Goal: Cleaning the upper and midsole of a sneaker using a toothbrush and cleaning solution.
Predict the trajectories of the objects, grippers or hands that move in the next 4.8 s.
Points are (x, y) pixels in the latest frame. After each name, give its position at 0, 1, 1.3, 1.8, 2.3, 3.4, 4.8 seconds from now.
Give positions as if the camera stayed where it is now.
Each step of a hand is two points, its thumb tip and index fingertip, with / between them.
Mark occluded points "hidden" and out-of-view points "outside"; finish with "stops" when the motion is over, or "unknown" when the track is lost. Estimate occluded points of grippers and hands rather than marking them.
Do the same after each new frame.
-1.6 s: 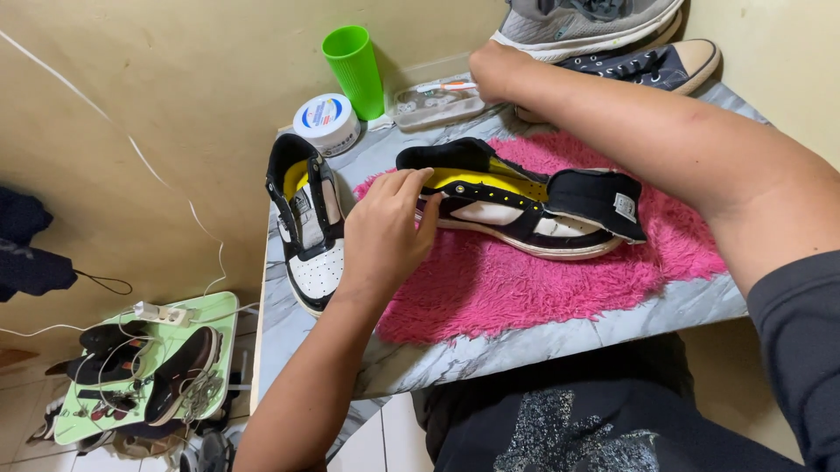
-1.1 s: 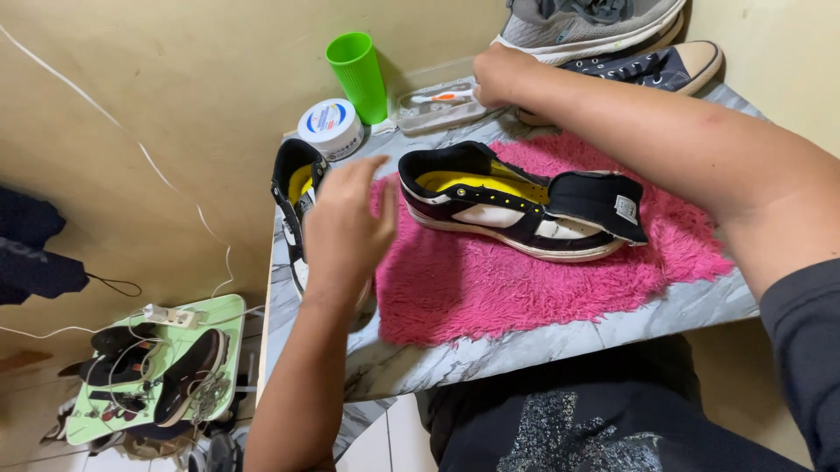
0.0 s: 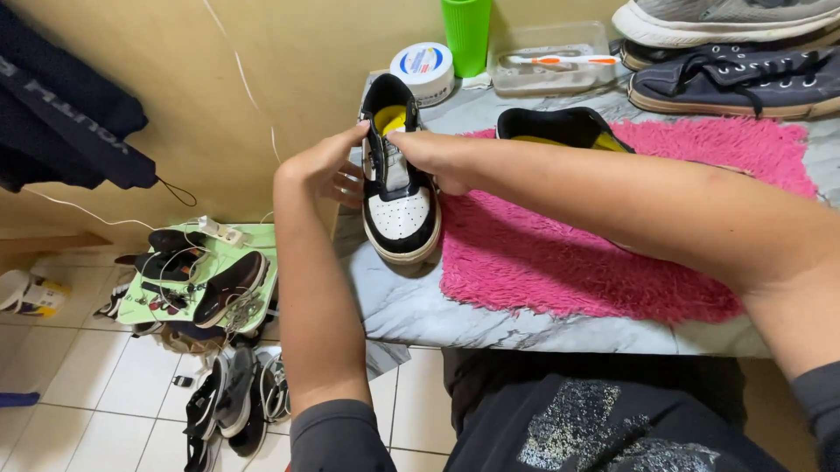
black and white sneaker with yellow insole: (398, 173) (514, 84) (743, 14) outside outside outside outside
left hand: (374, 121)/(362, 143) (423, 41)/(434, 78) outside (788, 41)/outside outside/(689, 34) outside/(769, 44) outside/(838, 41)
right hand: (371, 136)/(402, 150) (468, 36)/(458, 83) outside/(632, 17) unknown

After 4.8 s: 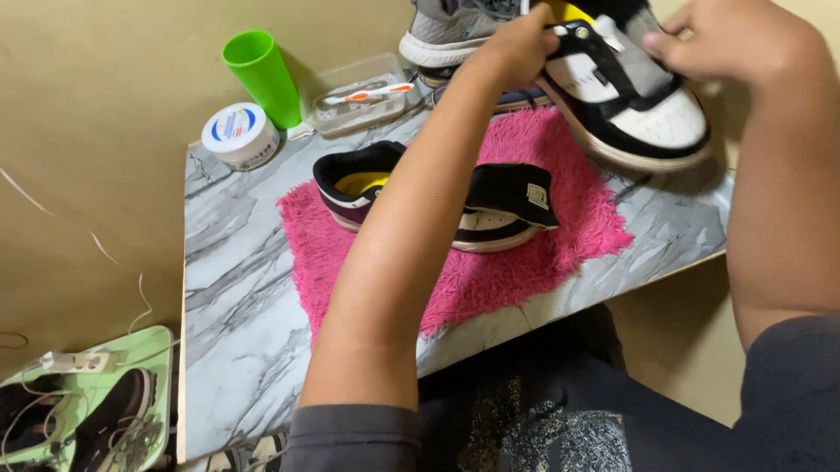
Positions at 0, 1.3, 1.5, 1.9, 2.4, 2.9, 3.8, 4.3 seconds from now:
black and white sneaker with yellow insole: (462, 210) (462, 210) (462, 210) (462, 210) (433, 205) (431, 202) (424, 210) (428, 208)
black and white sneaker with yellow insole: (617, 85) (603, 171) (583, 168) stops
left hand: (553, 38)/(549, 35) (623, 15)/(580, 37) (544, 12)/(529, 41) (330, 94)/(335, 104) (350, 221)/(348, 192) (364, 226)/(329, 201) (373, 219)/(364, 177) (378, 235)/(379, 217)
right hand: (648, 43)/(668, 74) (620, 38)/(656, 15) (537, 59)/(535, 39) (442, 150)/(437, 137) (494, 196)/(476, 155) (528, 201)/(489, 134) (445, 186)/(410, 111) (441, 179)/(456, 109)

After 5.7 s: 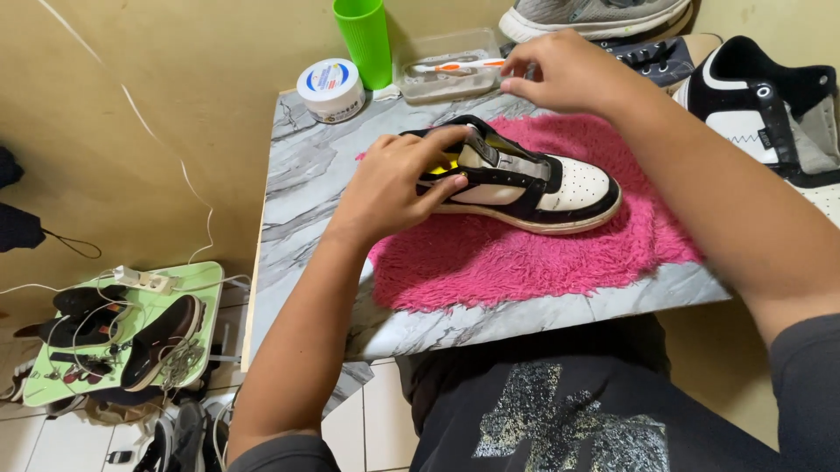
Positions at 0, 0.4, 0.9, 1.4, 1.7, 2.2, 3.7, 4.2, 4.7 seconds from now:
orange and white toothbrush: (457, 66) (455, 69) (460, 59) (473, 37) (486, 41) (498, 46) (494, 55) (497, 53) (512, 68)
left hand: (467, 178)/(470, 131) (468, 189)/(458, 176) (466, 186)/(460, 178) (464, 177)/(462, 165) (463, 177)/(463, 164) (462, 178)/(464, 164) (434, 179)/(447, 157) (441, 188)/(441, 185) (441, 198)/(443, 181)
right hand: (502, 89)/(504, 79) (479, 70)/(482, 56) (503, 65)/(476, 58) (491, 56)/(493, 49) (500, 44)/(503, 48) (523, 54)/(516, 50) (510, 59)/(497, 58) (527, 68)/(505, 67) (524, 75)/(521, 68)

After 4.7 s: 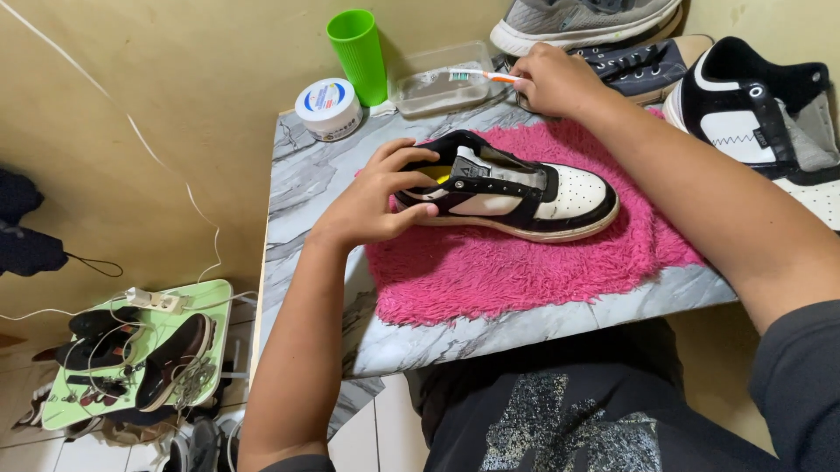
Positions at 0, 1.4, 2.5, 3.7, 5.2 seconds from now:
black and white sneaker with yellow insole: (503, 195) (502, 192) (504, 168) (500, 145) (500, 147)
orange and white toothbrush: (503, 77) (512, 74) (525, 47) (507, 96) (505, 99)
left hand: (436, 211)/(437, 193) (432, 183)/(428, 145) (424, 164)/(429, 167) (399, 145)/(401, 143) (400, 147)/(390, 113)
right hand: (515, 84)/(513, 77) (527, 77)/(521, 74) (542, 50)/(532, 46) (542, 102)/(510, 84) (545, 101)/(506, 91)

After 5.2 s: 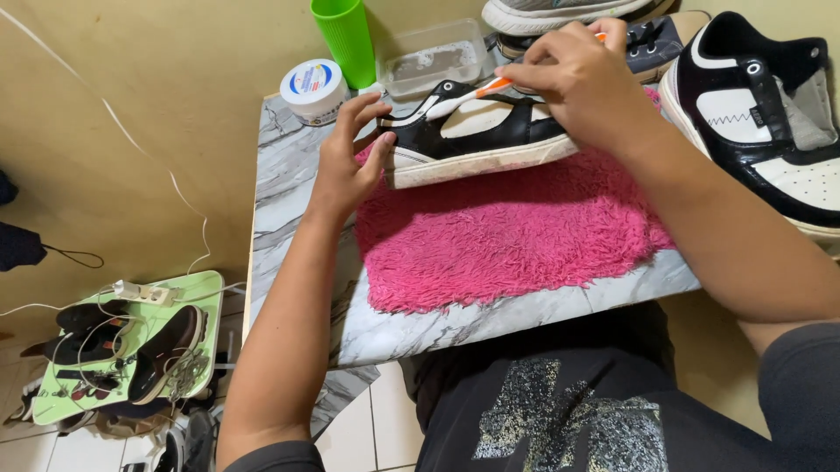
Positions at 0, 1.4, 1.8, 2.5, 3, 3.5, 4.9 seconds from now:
orange and white toothbrush: (499, 84) (488, 77) (485, 79) (483, 79) (500, 73) (510, 73) (550, 76)
left hand: (390, 135)/(379, 99) (392, 135)/(394, 121) stops
right hand: (540, 85)/(500, 76) (552, 83)/(493, 63) (551, 82)/(489, 70) (546, 89)/(487, 68) (555, 105)/(505, 60) (551, 103)/(514, 63) (575, 66)/(547, 57)

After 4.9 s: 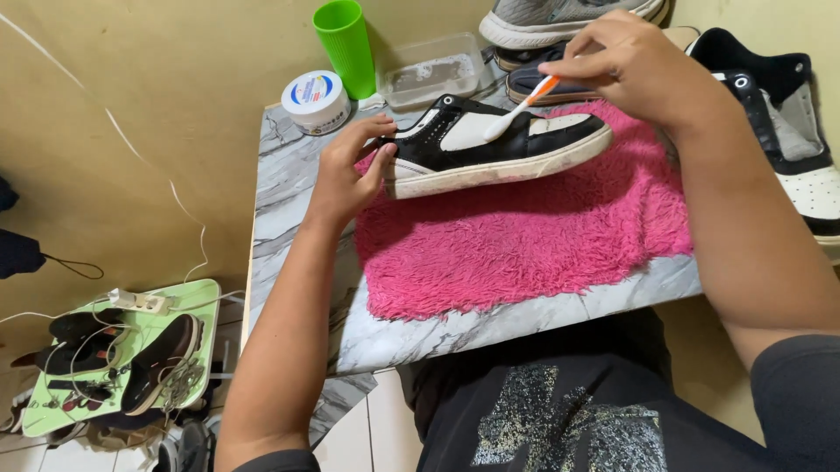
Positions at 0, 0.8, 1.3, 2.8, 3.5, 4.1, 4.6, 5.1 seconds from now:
orange and white toothbrush: (545, 88) (501, 93) (494, 111) (485, 73) (471, 97) (508, 120) (553, 106) (584, 90)
right hand: (569, 78)/(542, 70) (537, 108)/(504, 81) (509, 112)/(495, 96) (500, 78)/(489, 57) (477, 111)/(472, 88) (531, 125)/(510, 107) (577, 106)/(554, 93) (604, 85)/(586, 71)

